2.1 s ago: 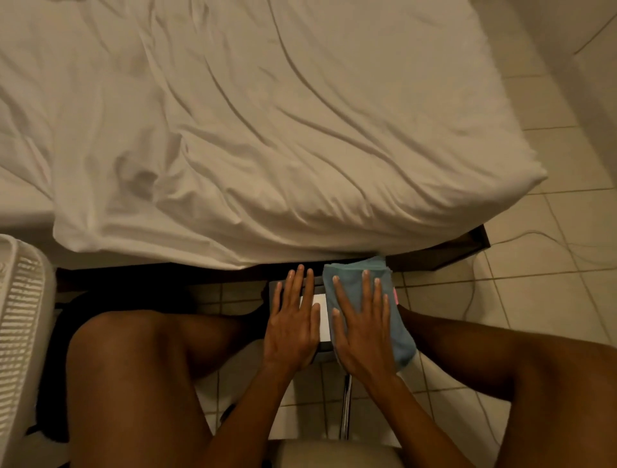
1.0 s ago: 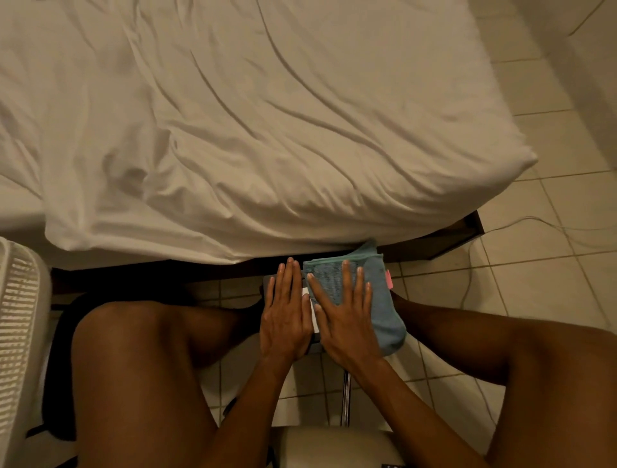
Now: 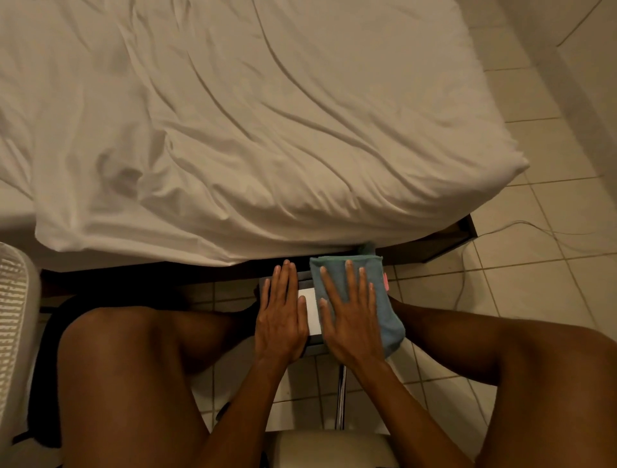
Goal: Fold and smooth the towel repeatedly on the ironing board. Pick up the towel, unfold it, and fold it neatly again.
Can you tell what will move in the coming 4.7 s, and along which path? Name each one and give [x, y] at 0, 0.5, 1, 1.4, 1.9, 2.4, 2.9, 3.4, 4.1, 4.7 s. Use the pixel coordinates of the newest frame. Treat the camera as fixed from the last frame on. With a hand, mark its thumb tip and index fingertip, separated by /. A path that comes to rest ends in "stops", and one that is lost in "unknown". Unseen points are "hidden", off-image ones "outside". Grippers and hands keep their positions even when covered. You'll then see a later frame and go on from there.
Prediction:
blue microfiber towel: [359, 297] [362, 306] [363, 306] [361, 304] [361, 299] [361, 299] [352, 307] [364, 311] [360, 335] outside
left hand: [300, 297]/[288, 267] [300, 297]/[290, 267] [301, 298]/[289, 268] [301, 298]/[290, 268] [302, 297]/[290, 267] [302, 296]/[293, 265] [323, 282]/[305, 265] [356, 269]/[360, 267] [358, 284]/[430, 255] [222, 412]/[251, 309]
right hand: [326, 301]/[333, 268] [324, 315]/[340, 285] [327, 323]/[341, 290] [324, 306]/[340, 274] [322, 289]/[337, 261] [322, 297]/[335, 267] [372, 272]/[383, 260] [373, 275]/[383, 255] [430, 318]/[408, 247] unknown

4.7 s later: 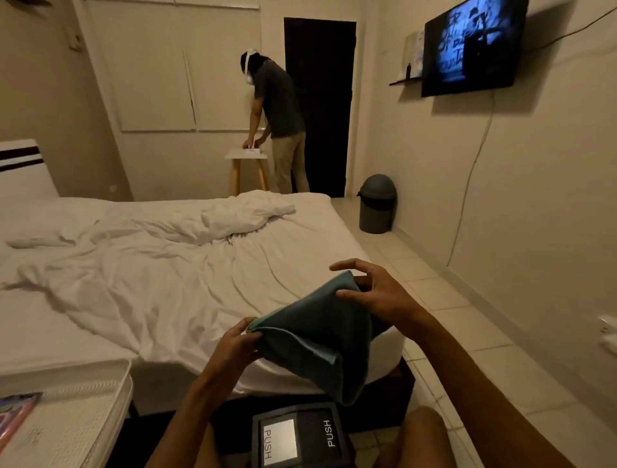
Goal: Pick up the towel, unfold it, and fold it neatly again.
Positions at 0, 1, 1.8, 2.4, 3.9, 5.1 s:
blue microfiber towel: [323, 336] [333, 292] [302, 300] [307, 278] [310, 242] [326, 236]
left hand: [266, 339]/[271, 328] [358, 319]/[340, 291] [314, 253]/[313, 253] [297, 216]/[299, 211] [260, 252]/[262, 249] [219, 227]/[211, 228]
right hand: [337, 289]/[332, 266] [338, 244]/[331, 239] [334, 250]/[335, 234] [346, 186]/[335, 184] [355, 139]/[357, 142] [405, 141]/[405, 144]

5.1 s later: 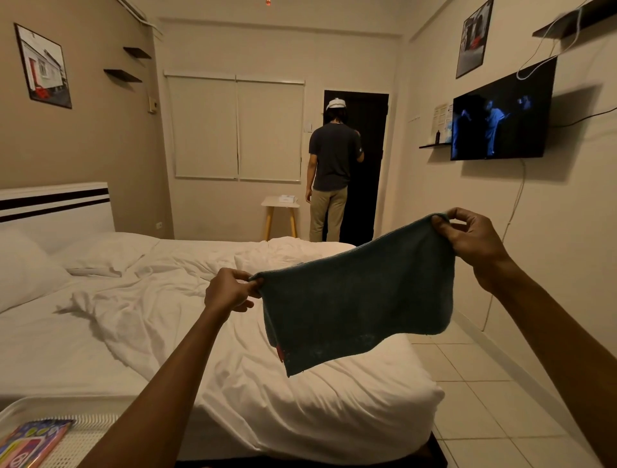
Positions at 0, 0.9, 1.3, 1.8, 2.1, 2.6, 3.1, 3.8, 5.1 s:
blue microfiber towel: [357, 294] [350, 291] [351, 294] [346, 300] [343, 300] [333, 319] [342, 322] [339, 323] [336, 336]
left hand: [259, 277]/[252, 277] [250, 256]/[248, 251] [259, 256]/[257, 250] [251, 257]/[252, 250] [250, 251]/[248, 254] [282, 251]/[277, 253] [324, 269]/[327, 265] [333, 267]/[333, 262] [334, 274]/[327, 286]
right hand: [434, 215]/[434, 217] [430, 224]/[432, 224] [437, 237]/[438, 235] [438, 257]/[436, 258] [440, 258]/[432, 260] [400, 263]/[398, 261] [349, 262]/[345, 259] [345, 264]/[342, 260] [346, 268]/[337, 271]

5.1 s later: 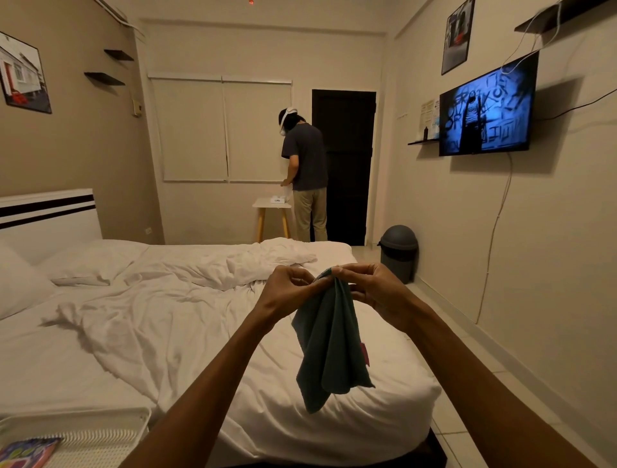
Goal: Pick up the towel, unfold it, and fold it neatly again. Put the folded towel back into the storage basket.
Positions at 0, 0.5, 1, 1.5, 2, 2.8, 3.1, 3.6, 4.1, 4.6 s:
blue microfiber towel: [330, 340] [342, 332] [317, 315] [311, 316] [320, 320] [321, 306] [320, 310] [228, 336] [60, 425] [45, 437]
left hand: [326, 275]/[319, 288] [317, 300]/[315, 298] [314, 259]/[315, 251] [313, 259]/[315, 250] [292, 291]/[289, 284] [276, 265]/[277, 247] [273, 271]/[275, 263] [175, 304]/[179, 294] outside outside
right hand: [338, 269]/[328, 273] [352, 263]/[344, 261] [368, 259]/[358, 257] [351, 265]/[352, 265] [354, 259]/[352, 257] [367, 263]/[365, 258] [363, 266]/[362, 261] [272, 299]/[270, 294] [118, 366]/[118, 364] [93, 435]/[89, 435]

